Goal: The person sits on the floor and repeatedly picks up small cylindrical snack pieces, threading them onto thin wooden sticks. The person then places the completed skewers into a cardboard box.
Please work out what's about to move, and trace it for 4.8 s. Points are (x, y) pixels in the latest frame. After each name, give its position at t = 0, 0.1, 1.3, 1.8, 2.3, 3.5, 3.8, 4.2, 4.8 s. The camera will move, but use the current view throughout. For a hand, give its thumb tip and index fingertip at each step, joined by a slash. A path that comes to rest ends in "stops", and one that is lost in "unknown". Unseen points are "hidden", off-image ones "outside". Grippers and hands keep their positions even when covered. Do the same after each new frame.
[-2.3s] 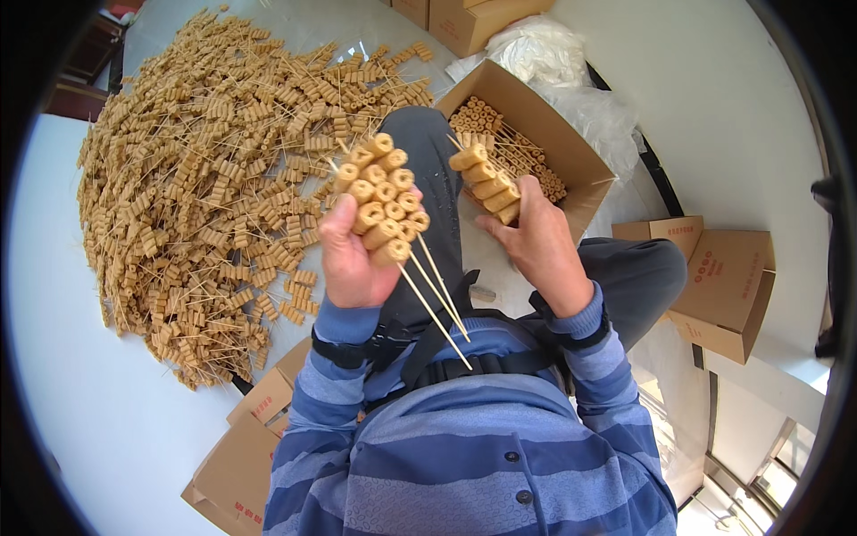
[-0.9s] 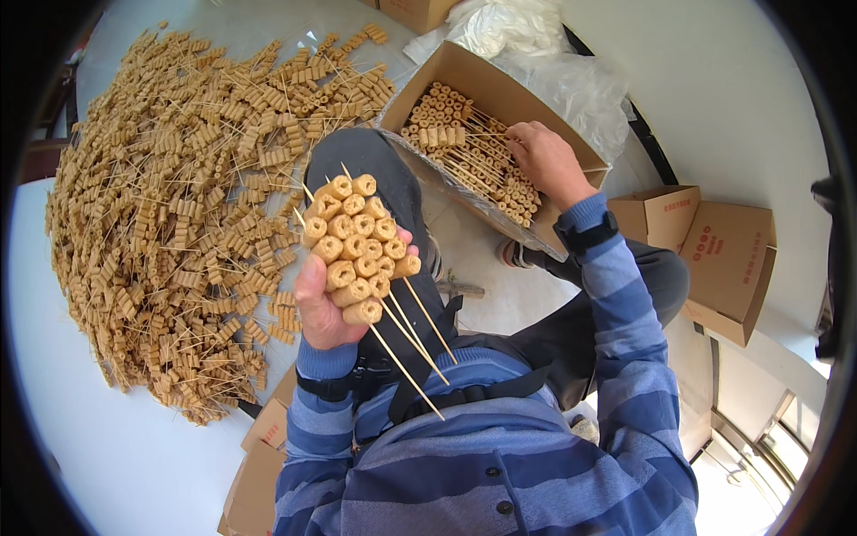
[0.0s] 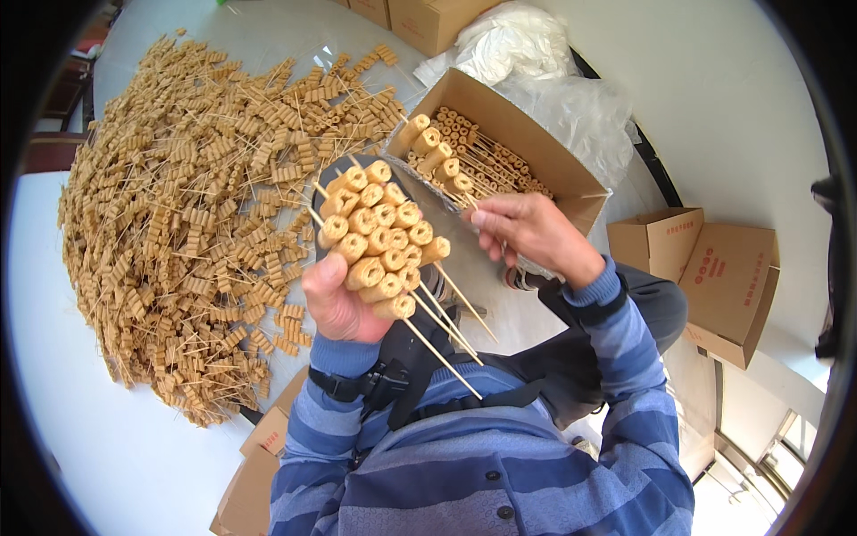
bunch of snack skewers: (376, 239) (384, 245) (446, 259) (551, 190) (534, 199) (529, 196) (530, 195) (531, 199) (533, 201)
single snack skewer: (439, 158) (438, 193) hidden hidden hidden hidden hidden hidden hidden
left hand: (331, 260)/(371, 188) (328, 267)/(377, 192) (441, 310)/(459, 228) (531, 213)/(578, 148) (517, 206)/(556, 182) (520, 224)/(550, 205) (524, 214)/(548, 199) (535, 199)/(543, 195) (525, 191)/(538, 186)
right hand: (481, 218)/(470, 225) (479, 267)/(465, 272) (448, 334)/(493, 250) (508, 308)/(534, 261) (503, 324)/(514, 286) (500, 338)/(502, 305) (502, 337)/(503, 306) (507, 335)/(504, 306) (509, 332)/(505, 306)

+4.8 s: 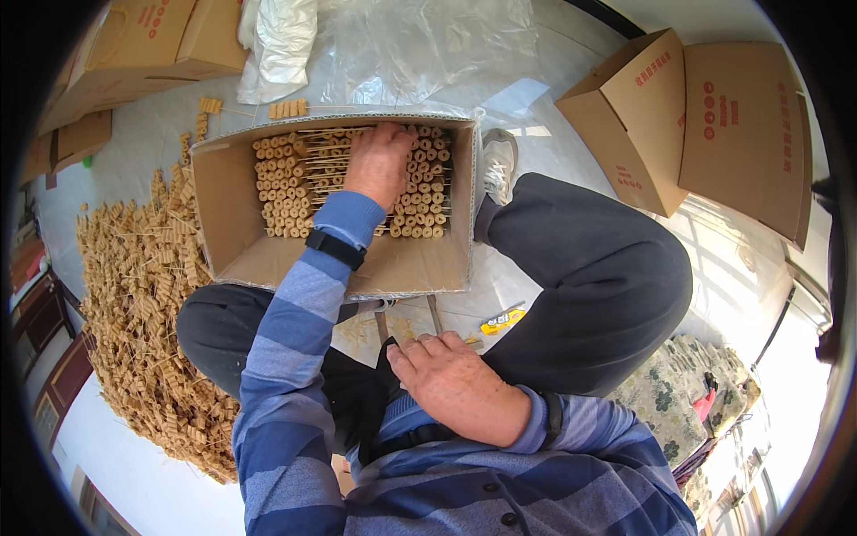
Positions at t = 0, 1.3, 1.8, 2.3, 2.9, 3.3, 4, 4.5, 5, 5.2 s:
left hand: (400, 152)/(414, 133) (391, 148)/(393, 141) (386, 160)/(386, 137) (393, 159)/(391, 138) (384, 161)/(383, 135) (390, 152)/(399, 139) (404, 182)/(402, 180) (207, 304)/(194, 262) (280, 337)/(278, 333) (257, 277)/(249, 283)
right hand: (418, 378)/(402, 350) (411, 385)/(394, 357) (413, 384)/(397, 355) (413, 383)/(397, 354) (415, 381)/(400, 357) (412, 381)/(400, 358) (412, 381)/(398, 354) (381, 370)/(370, 344) (286, 414)/(275, 391) (279, 403)/(274, 380)

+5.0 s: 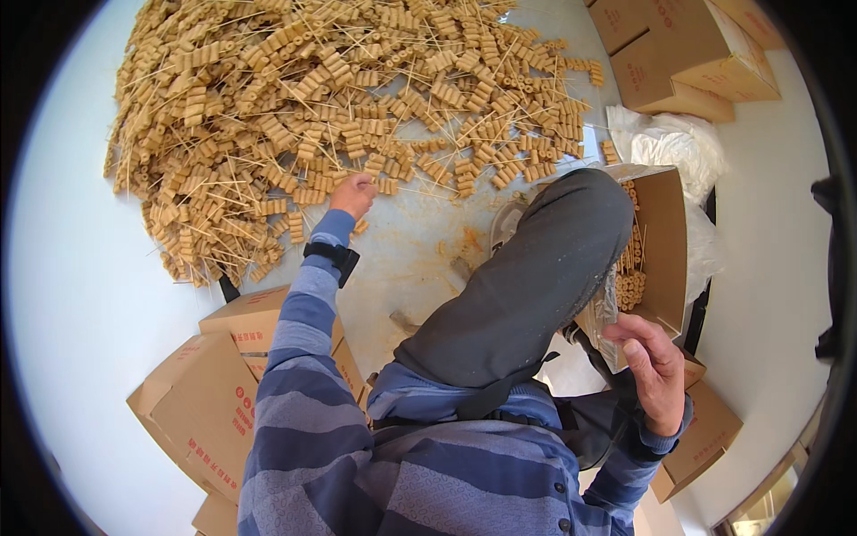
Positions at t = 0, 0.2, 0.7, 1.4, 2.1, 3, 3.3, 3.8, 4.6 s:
bunch of snack skewers: hidden hidden hidden (559, 173) (572, 164) (626, 157) (611, 149) (611, 155) (612, 229)
left hand: (377, 187)/(370, 179) (445, 143)/(424, 131) (446, 129)/(441, 139) (407, 111)/(436, 105) (558, 266)/(561, 285) (375, 151)/(402, 154) (411, 187)/(415, 196) (429, 187)/(435, 197) (563, 335)/(565, 340)
right hand: (625, 345)/(621, 321) (628, 334)/(623, 314) (625, 321)/(618, 307) (534, 247)/(498, 232) (582, 217)/(549, 210) (600, 207)/(559, 200) (586, 200)/(542, 196) (578, 209)/(543, 202) (587, 323)/(528, 300)

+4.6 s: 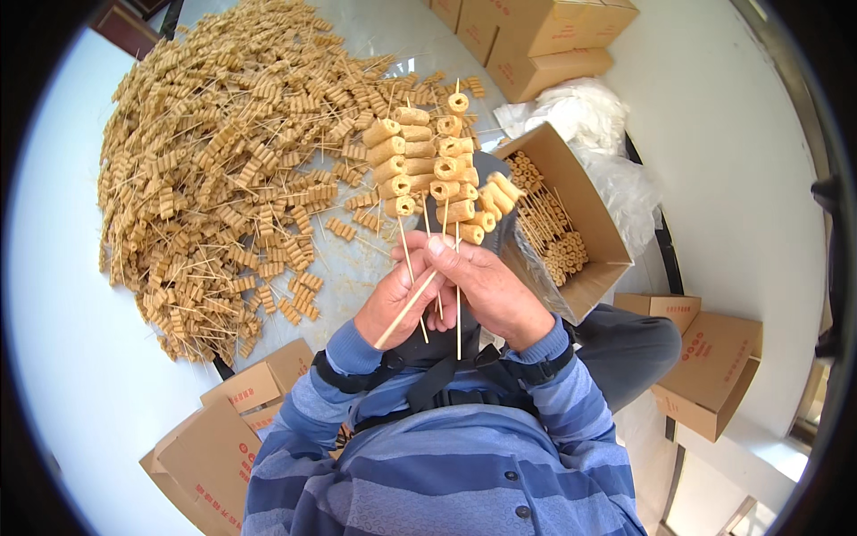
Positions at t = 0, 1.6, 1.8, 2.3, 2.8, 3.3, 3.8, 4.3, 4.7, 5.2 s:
bunch of snack skewers: (437, 172) (541, 239) (533, 242) (520, 252) (499, 244) (517, 259) (500, 255) (485, 247) (508, 258) (509, 268)
left hand: (438, 268)/(454, 278) (491, 230)/(505, 192) (483, 224)/(500, 188) (483, 245)/(513, 198) (460, 239)/(503, 191) (480, 250)/(524, 222) (467, 244)/(518, 218) (457, 231)/(501, 207) (464, 246)/(524, 226) (468, 243)/(545, 236)
right hand: (442, 244)/(405, 254) (531, 296)/(491, 307) (535, 303)/(484, 322) (521, 308)/(479, 329) (539, 283)/(506, 282) (516, 320)/(484, 334) (513, 311)/(489, 299) (552, 280)/(529, 286) (538, 296)/(503, 322) (527, 305)/(490, 341)

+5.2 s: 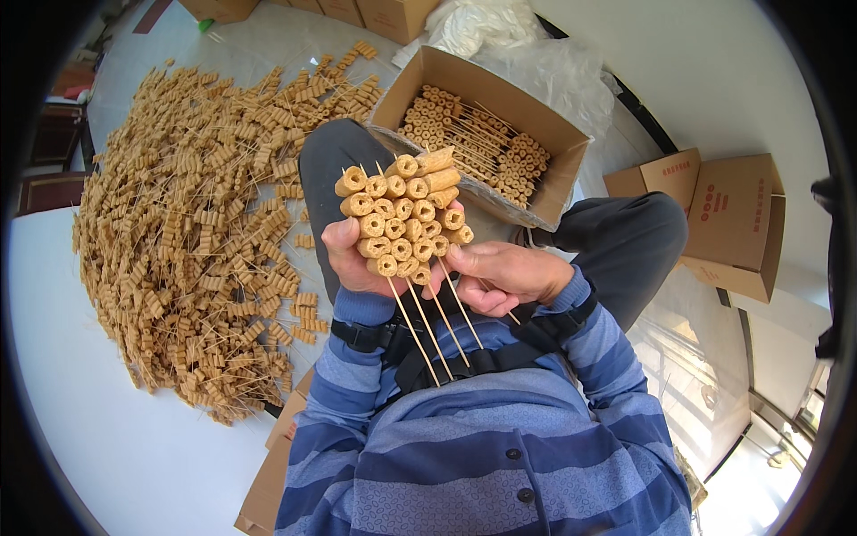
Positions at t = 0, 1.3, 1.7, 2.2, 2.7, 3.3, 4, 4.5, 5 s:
bunch of snack skewers: (406, 217) (406, 200) (400, 191) (419, 182) (491, 141) (474, 177) hidden hidden hidden
left hand: (335, 220)/(432, 163) (362, 203)/(406, 140) (369, 190)/(420, 152) (401, 188)/(423, 148) (470, 163)/(514, 130) (453, 190)/(484, 161) (504, 142)/(512, 112) (311, 221)/(302, 219) (330, 176)/(322, 178)
right hand: (452, 244)/(435, 296) (398, 243)/(439, 135) (381, 249)/(416, 142) (394, 237)/(437, 132) (605, 139)/(607, 129) (535, 153)/(541, 144) (522, 157)/(523, 148) (497, 168)/(496, 163) (493, 170)/(489, 168)

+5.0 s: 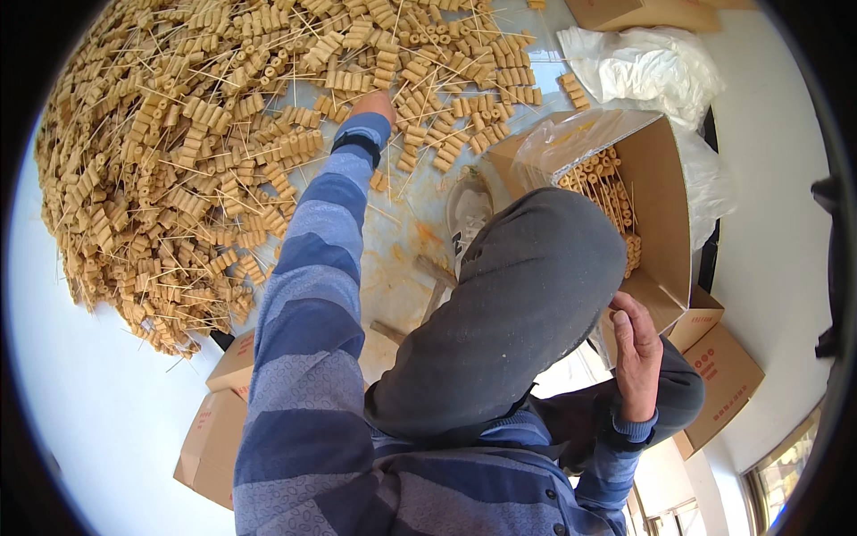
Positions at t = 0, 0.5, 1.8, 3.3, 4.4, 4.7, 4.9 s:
bunch of snack skewers: hidden (381, 148) (564, 318) (670, 263) (533, 335) (602, 390) (644, 436)
left hand: (394, 109)/(381, 105) (401, 166)/(379, 154) (486, 417)/(510, 400) (364, 189)/(367, 195) (481, 430)/(496, 419) (528, 455)/(533, 448) (500, 470)/(514, 428)
right hand: (620, 315)/(614, 301) (600, 310)/(597, 294) (477, 382)/(432, 374) (625, 350)/(563, 328) (513, 430)/(444, 400) (543, 459)/(502, 447) (582, 476)/(543, 463)

